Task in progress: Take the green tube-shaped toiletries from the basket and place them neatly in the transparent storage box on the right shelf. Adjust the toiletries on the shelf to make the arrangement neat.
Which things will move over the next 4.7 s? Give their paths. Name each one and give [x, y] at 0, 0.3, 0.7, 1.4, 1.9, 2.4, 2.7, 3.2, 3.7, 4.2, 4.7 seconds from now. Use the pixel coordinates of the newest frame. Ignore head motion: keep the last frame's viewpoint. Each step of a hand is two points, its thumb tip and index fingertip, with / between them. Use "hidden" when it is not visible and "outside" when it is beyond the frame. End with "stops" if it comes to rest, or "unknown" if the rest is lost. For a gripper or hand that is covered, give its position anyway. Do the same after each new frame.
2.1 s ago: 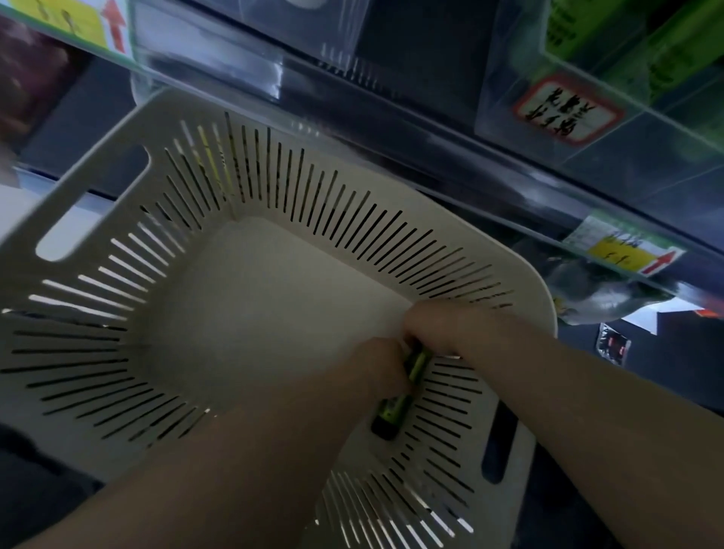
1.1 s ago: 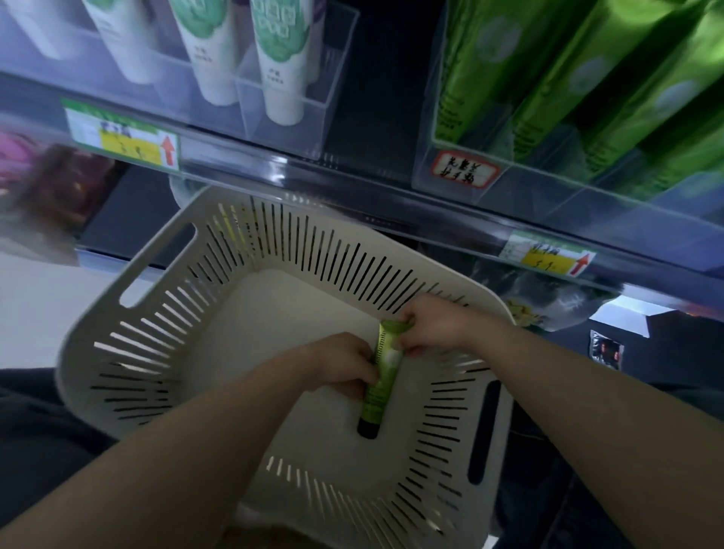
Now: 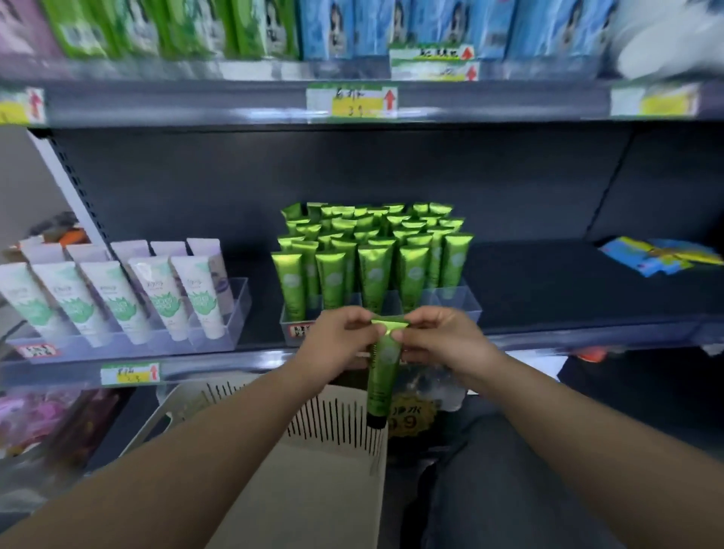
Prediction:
green tube with black cap: [384, 371] [448, 306] [466, 265] [455, 282] [456, 281] [457, 266] [457, 266] [457, 266] hidden hidden hidden
white tube with green leaf print: [32, 303] [32, 303] [32, 303] [32, 303] [32, 303] [32, 303] [32, 303] [32, 303] [32, 303] [43, 309] [52, 306]
white tube with green leaf print: [72, 302] [72, 302] [72, 302] [72, 302] [72, 302] [72, 302] [72, 302] [72, 302] [72, 302] [77, 303] [88, 304]
left hand: [383, 326]/[382, 328] [451, 269]/[458, 266] [467, 233]/[477, 227] [453, 256]/[458, 249] [452, 251]/[457, 230] [397, 279]/[396, 228] [310, 300]/[297, 245] [145, 337]/[135, 283] [57, 330]/[52, 278] [4, 286]/[13, 242] [14, 271]/[34, 257]
right hand: [391, 337]/[399, 327] [457, 276]/[459, 267] [474, 239]/[474, 232] [464, 259]/[464, 251] [467, 248]/[463, 229] [407, 267]/[413, 222] [313, 298]/[322, 244] [150, 328]/[163, 273] [45, 323]/[43, 270] [38, 279]/[21, 246] [58, 272]/[57, 271]

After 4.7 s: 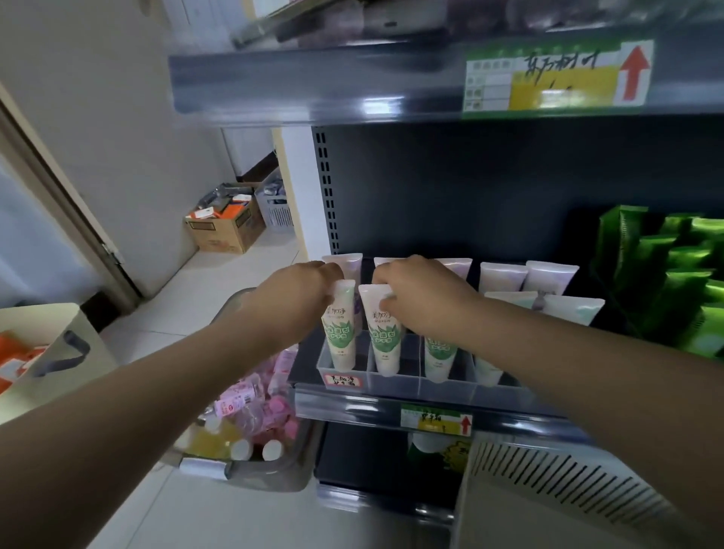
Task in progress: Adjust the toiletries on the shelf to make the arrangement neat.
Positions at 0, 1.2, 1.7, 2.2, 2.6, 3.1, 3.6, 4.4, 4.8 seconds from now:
white tube with green leaf print: [339, 325] [336, 341] stops
left hand: [331, 290]/[341, 271] [333, 242]/[345, 225] [342, 270]/[352, 257] [345, 264]/[354, 250] [358, 263]/[370, 240] [446, 274]/[448, 265] [438, 268]/[443, 262] [450, 241]/[465, 229] [451, 314]/[458, 294]
right hand: [386, 298]/[383, 296] [395, 247]/[388, 238] [392, 265]/[388, 261] [390, 262]/[384, 259] [424, 226]/[423, 226] [497, 279]/[490, 275] [490, 271]/[481, 265] [516, 245]/[500, 237] [506, 310]/[494, 303]

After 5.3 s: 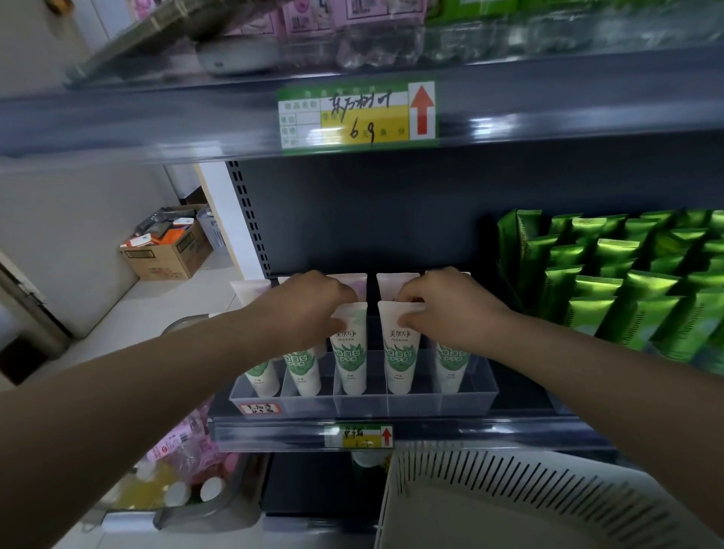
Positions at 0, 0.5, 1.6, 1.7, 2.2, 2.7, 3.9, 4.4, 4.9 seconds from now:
white tube with green leaf print: [451, 362] [451, 362] [455, 345] [454, 345] [457, 346] [467, 347] stops
pale purple tube: hidden hidden [444, 287] [444, 286] [449, 285] [464, 286] stops
left hand: [346, 320]/[354, 299] [350, 318]/[363, 297] [435, 285]/[436, 275] [434, 281]/[436, 273] [432, 285]/[431, 283] [472, 282]/[479, 243] outside/[691, 442] [694, 478]/[689, 366] [620, 326]/[598, 280]
right hand: [399, 314]/[403, 315] [397, 320]/[393, 311] [466, 323]/[457, 315] [465, 323]/[457, 314] [465, 325]/[452, 307] [499, 326]/[483, 280] outside outside/[704, 377] [669, 321]/[634, 268]

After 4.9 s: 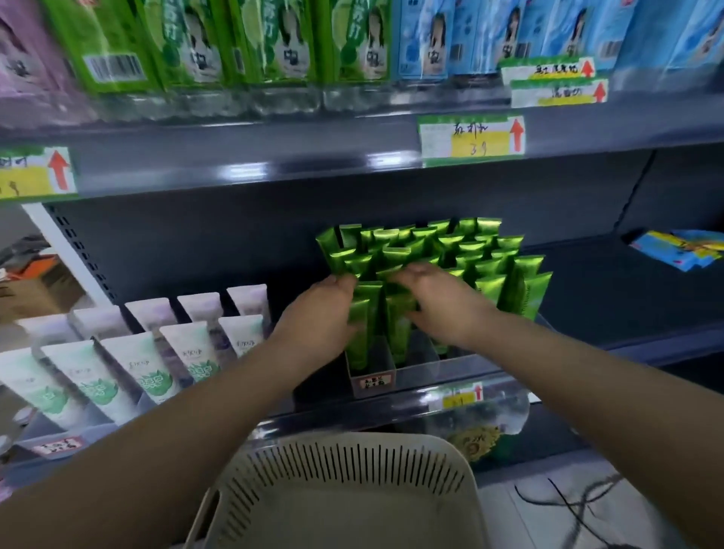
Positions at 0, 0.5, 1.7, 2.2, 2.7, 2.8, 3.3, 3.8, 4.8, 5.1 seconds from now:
left hand: [366, 320]/[357, 284] [360, 316]/[359, 302] [339, 284]/[343, 274] [341, 274]/[343, 274] [339, 275]/[335, 281] [342, 280]/[330, 281] [332, 251]/[330, 238] [333, 246]/[340, 242] [320, 228]/[315, 223] [326, 232]/[318, 233]
right hand: [405, 311]/[386, 271] [394, 311]/[383, 294] [365, 286]/[357, 276] [356, 286]/[350, 283] [351, 292]/[342, 283] [355, 288]/[346, 278] [360, 254]/[352, 245] [353, 256]/[347, 255] [359, 209]/[346, 212] [354, 223]/[341, 222]

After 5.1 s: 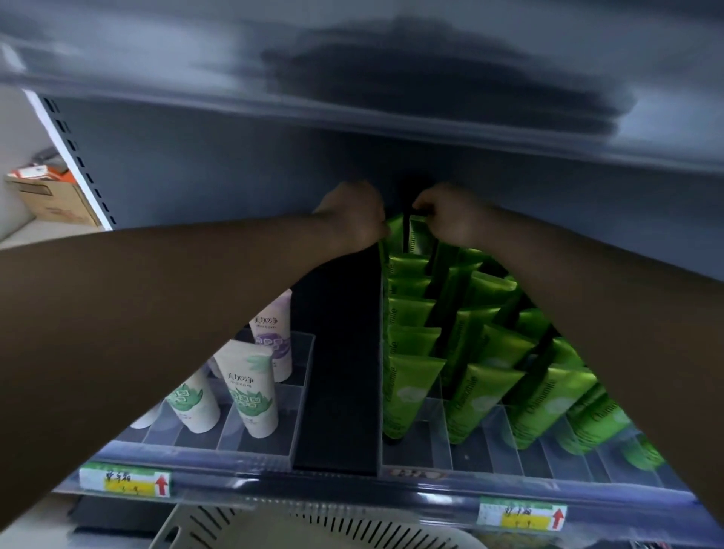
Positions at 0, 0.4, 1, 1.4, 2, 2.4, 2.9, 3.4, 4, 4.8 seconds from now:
left hand: [392, 223]/[380, 219] [380, 230]/[377, 238] [389, 218]/[383, 221] [387, 216]/[391, 223] [435, 207]/[440, 201] [453, 239]/[451, 232] [446, 228]/[438, 235] [449, 228]/[443, 234] [469, 247]/[472, 242] [457, 255]/[464, 259]
right hand: [433, 218]/[414, 210] [430, 221]/[417, 221] [405, 230]/[394, 228] [403, 239]/[393, 231] [489, 226]/[479, 218] [485, 238]/[469, 235] [468, 240]/[454, 245] [468, 241]/[456, 234] [499, 270]/[491, 264] [494, 277]/[478, 276]

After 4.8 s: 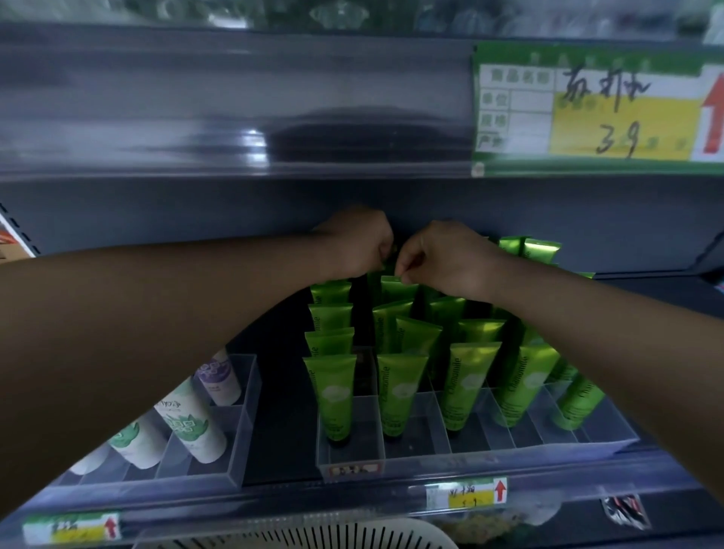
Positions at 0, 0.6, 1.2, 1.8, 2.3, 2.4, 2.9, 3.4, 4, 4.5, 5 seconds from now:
left hand: [377, 259]/[384, 262] [374, 255]/[373, 263] [378, 250]/[392, 244] [390, 301]/[400, 292] [385, 293]/[386, 303] [386, 291]/[384, 304] [384, 294]/[384, 303] [428, 280]/[436, 270] [471, 350]/[482, 328] [470, 350]/[481, 327] [458, 289]/[470, 288]
right hand: [406, 275]/[394, 276] [391, 280]/[381, 278] [423, 269]/[413, 268] [416, 325]/[409, 318] [402, 326]/[394, 321] [398, 327]/[391, 322] [405, 332]/[391, 319] [504, 294]/[490, 279] [534, 350]/[518, 328] [532, 348]/[517, 329] [530, 311]/[528, 296]

